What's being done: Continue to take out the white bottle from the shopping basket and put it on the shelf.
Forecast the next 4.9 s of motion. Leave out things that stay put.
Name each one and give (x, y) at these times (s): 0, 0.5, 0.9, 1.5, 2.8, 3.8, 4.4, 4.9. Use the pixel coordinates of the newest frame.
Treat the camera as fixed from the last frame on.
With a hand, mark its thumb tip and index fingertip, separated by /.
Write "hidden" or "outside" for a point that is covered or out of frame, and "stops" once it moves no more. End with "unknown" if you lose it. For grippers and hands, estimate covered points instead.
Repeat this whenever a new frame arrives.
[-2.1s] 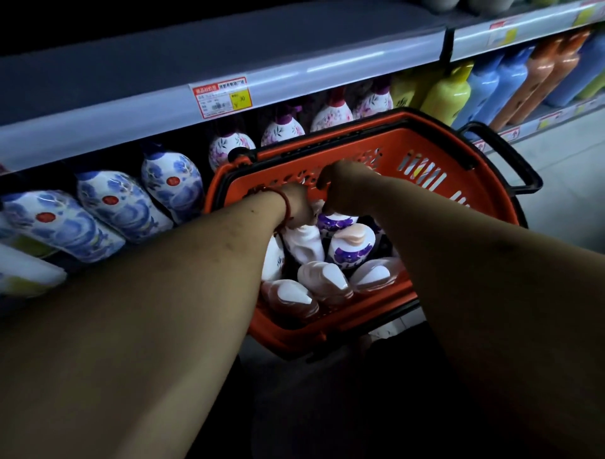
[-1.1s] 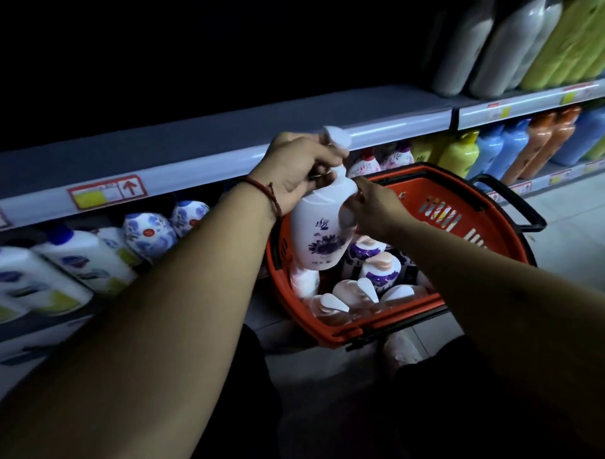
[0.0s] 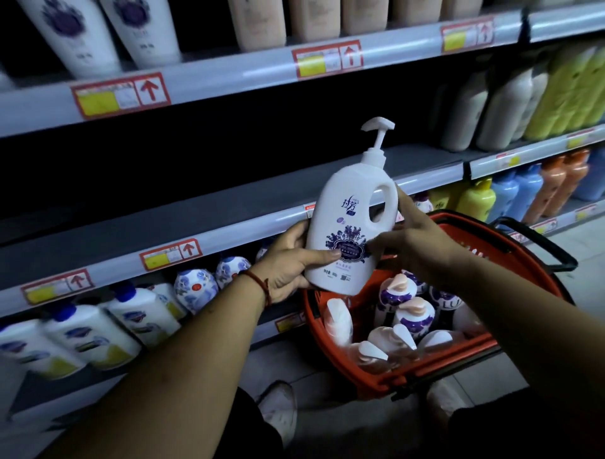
white pump bottle with handle and lavender label: (352, 227) (344, 227) (312, 211) (247, 170) (179, 167) (170, 168) (152, 172) (152, 172)
left hand: (340, 258)/(332, 225) (334, 257)/(330, 231) (294, 233)/(292, 216) (226, 188)/(221, 179) (148, 213)/(132, 194) (124, 208)/(138, 205) (178, 214)/(163, 196) (323, 259)/(314, 219)
right hand: (370, 248)/(369, 187) (362, 241)/(361, 186) (316, 210)/(316, 170) (231, 167)/(246, 156) (182, 198)/(183, 184) (206, 219)/(191, 195) (226, 212)/(230, 180) (357, 267)/(359, 231)

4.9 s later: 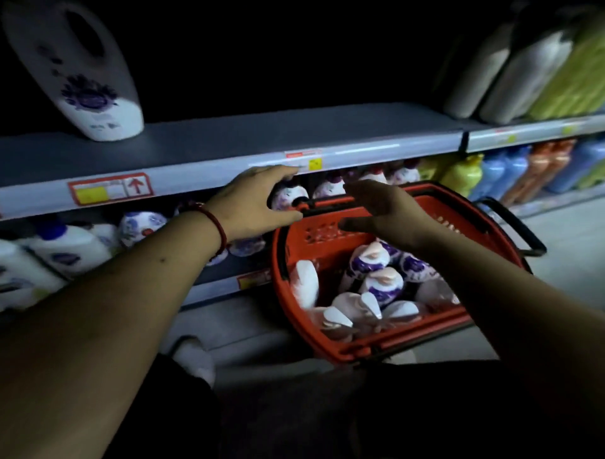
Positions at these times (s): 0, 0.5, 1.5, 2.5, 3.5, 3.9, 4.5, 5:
white pump bottle with handle and lavender label: (357, 310) (357, 310) (348, 282) (233, 121) (195, 84) (194, 84) (186, 74) (184, 70)
left hand: (301, 216)/(295, 168) (355, 312)/(355, 287) (364, 261)/(365, 251) (224, 162)/(225, 146) (174, 136)/(159, 121) (87, 96)/(138, 124) (86, 80)/(142, 107) (89, 74)/(140, 103)
right hand: (338, 230)/(345, 190) (387, 310)/(377, 290) (372, 298)/(376, 276) (238, 125)/(243, 112) (219, 138)/(203, 96) (229, 145)/(216, 120) (193, 136)/(204, 106) (189, 144)/(200, 106)

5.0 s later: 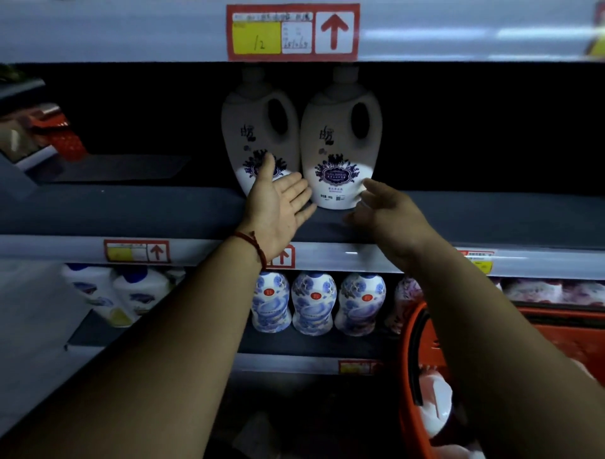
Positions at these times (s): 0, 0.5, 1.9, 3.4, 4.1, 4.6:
white pump bottle with handle and lavender label: (341, 144) (360, 178) stops
left hand: (277, 155)/(304, 177) (414, 289)/(398, 239) outside/(569, 450) outside outside outside/(604, 204)
right hand: (345, 225)/(360, 185) (438, 310)/(450, 249) (585, 445)/(597, 456) outside outside outside

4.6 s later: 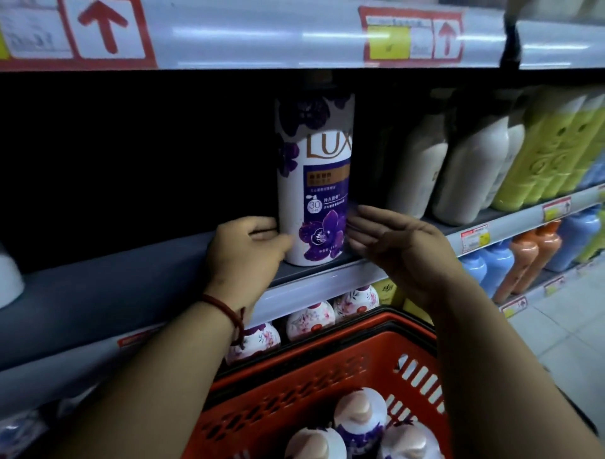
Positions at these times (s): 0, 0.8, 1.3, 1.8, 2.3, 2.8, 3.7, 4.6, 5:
white and purple LUX pump bottle: (315, 178) (335, 166) (335, 165) (351, 162) (356, 166) stops
white and purple LUX pump bottle: (316, 447) (316, 447) (316, 447) (316, 447) (316, 447) (316, 447) outside (276, 315) (254, 255)
left hand: (297, 239)/(289, 227) (259, 182)/(306, 211) (272, 180)/(312, 211) (290, 187)/(323, 211) (302, 373)/(292, 300) outside (327, 451)/(333, 440) (216, 361)/(202, 316) (237, 303)/(243, 271)
right hand: (369, 253)/(354, 213) (411, 186)/(364, 199) (404, 176)/(360, 190) (406, 180)/(367, 190) (360, 312)/(380, 246) outside/(365, 425) outside/(333, 418) (264, 342)/(267, 326) (240, 262)/(265, 250)

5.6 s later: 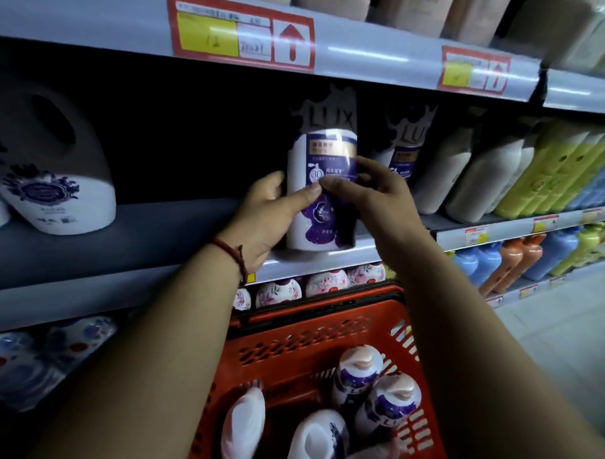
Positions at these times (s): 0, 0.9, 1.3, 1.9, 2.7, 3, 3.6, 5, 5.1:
white and purple LUX pump bottle: (322, 170) (324, 165) (330, 162) (345, 159) (346, 152) stops
white and purple LUX pump bottle: (356, 377) (356, 377) (356, 377) (356, 377) (356, 377) (356, 377) (377, 372) (355, 325) (332, 330)
left hand: (318, 190)/(315, 177) (307, 223)/(293, 200) (316, 217)/(296, 196) (326, 221)/(313, 195) (289, 447)/(290, 377) outside/(306, 397) (394, 390)/(385, 370) (411, 249)/(415, 216) (366, 246)/(364, 212)
right hand: (326, 183)/(332, 166) (332, 220)/(338, 202) (354, 222)/(343, 210) (356, 230)/(349, 206) (359, 397)/(357, 331) (371, 413)/(366, 355) (425, 409)/(411, 372) (370, 395)/(353, 346) (345, 391)/(334, 350)

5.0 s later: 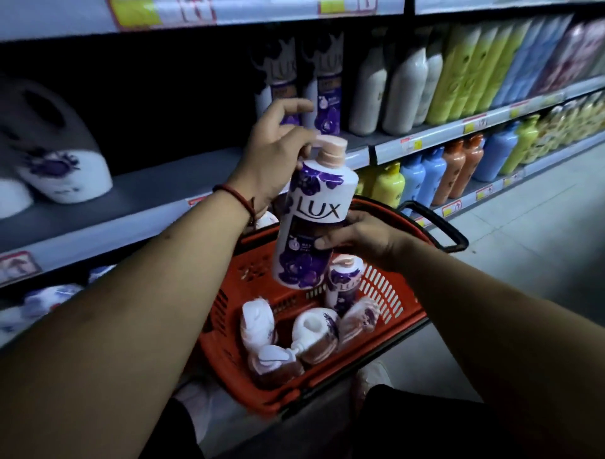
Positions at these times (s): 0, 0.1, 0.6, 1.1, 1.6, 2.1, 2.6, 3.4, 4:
white and purple LUX pump bottle: (313, 222) (297, 229) (251, 195) (249, 168) (250, 170) (238, 142) (215, 120) (231, 118) (236, 113)
left hand: (310, 134)/(312, 114) (280, 137)/(279, 119) (220, 180)/(240, 194) (165, 157)/(194, 180) (206, 158)/(221, 171) (217, 159)/(223, 149) (211, 135)/(203, 122) (235, 151)/(217, 126) (239, 164)/(226, 137)
right hand: (321, 253)/(309, 231) (302, 253)/(295, 234) (232, 189)/(232, 194) (222, 152)/(229, 163) (231, 152)/(234, 164) (227, 133)/(226, 134) (215, 128)/(224, 101) (236, 164)/(245, 132) (239, 171)/(252, 136)

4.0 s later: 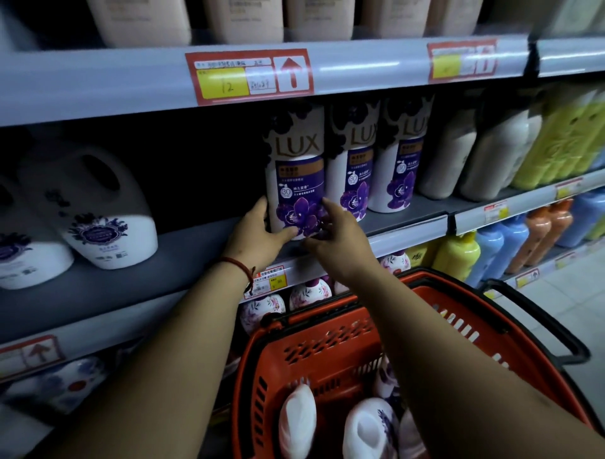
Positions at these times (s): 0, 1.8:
white and purple LUX pump bottle: (295, 170) (286, 217)
white and purple LUX pump bottle: (385, 377) (406, 372)
left hand: (299, 232)/(287, 200) (405, 366)/(403, 343)
right hand: (300, 244)/(317, 201) (422, 371)/(412, 338)

